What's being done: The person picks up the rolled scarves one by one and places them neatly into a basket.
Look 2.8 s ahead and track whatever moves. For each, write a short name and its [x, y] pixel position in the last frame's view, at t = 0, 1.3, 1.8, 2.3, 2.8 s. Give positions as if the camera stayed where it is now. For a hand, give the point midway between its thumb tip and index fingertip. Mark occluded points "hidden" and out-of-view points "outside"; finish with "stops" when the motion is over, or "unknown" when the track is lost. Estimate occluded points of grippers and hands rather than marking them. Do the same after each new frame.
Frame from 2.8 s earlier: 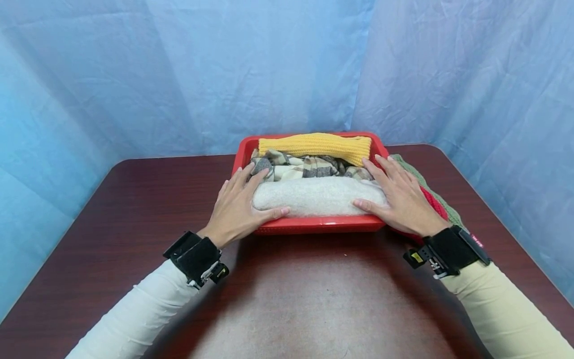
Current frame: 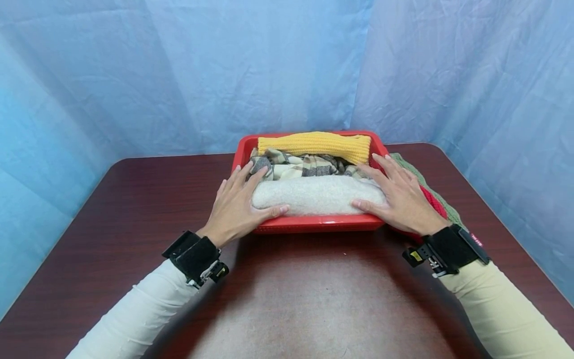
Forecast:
green knitted scarf: [430, 190] [430, 190] [430, 190] [433, 187] [445, 133]
right hand: [360, 185] [372, 175] [431, 183] [432, 194] [445, 141]

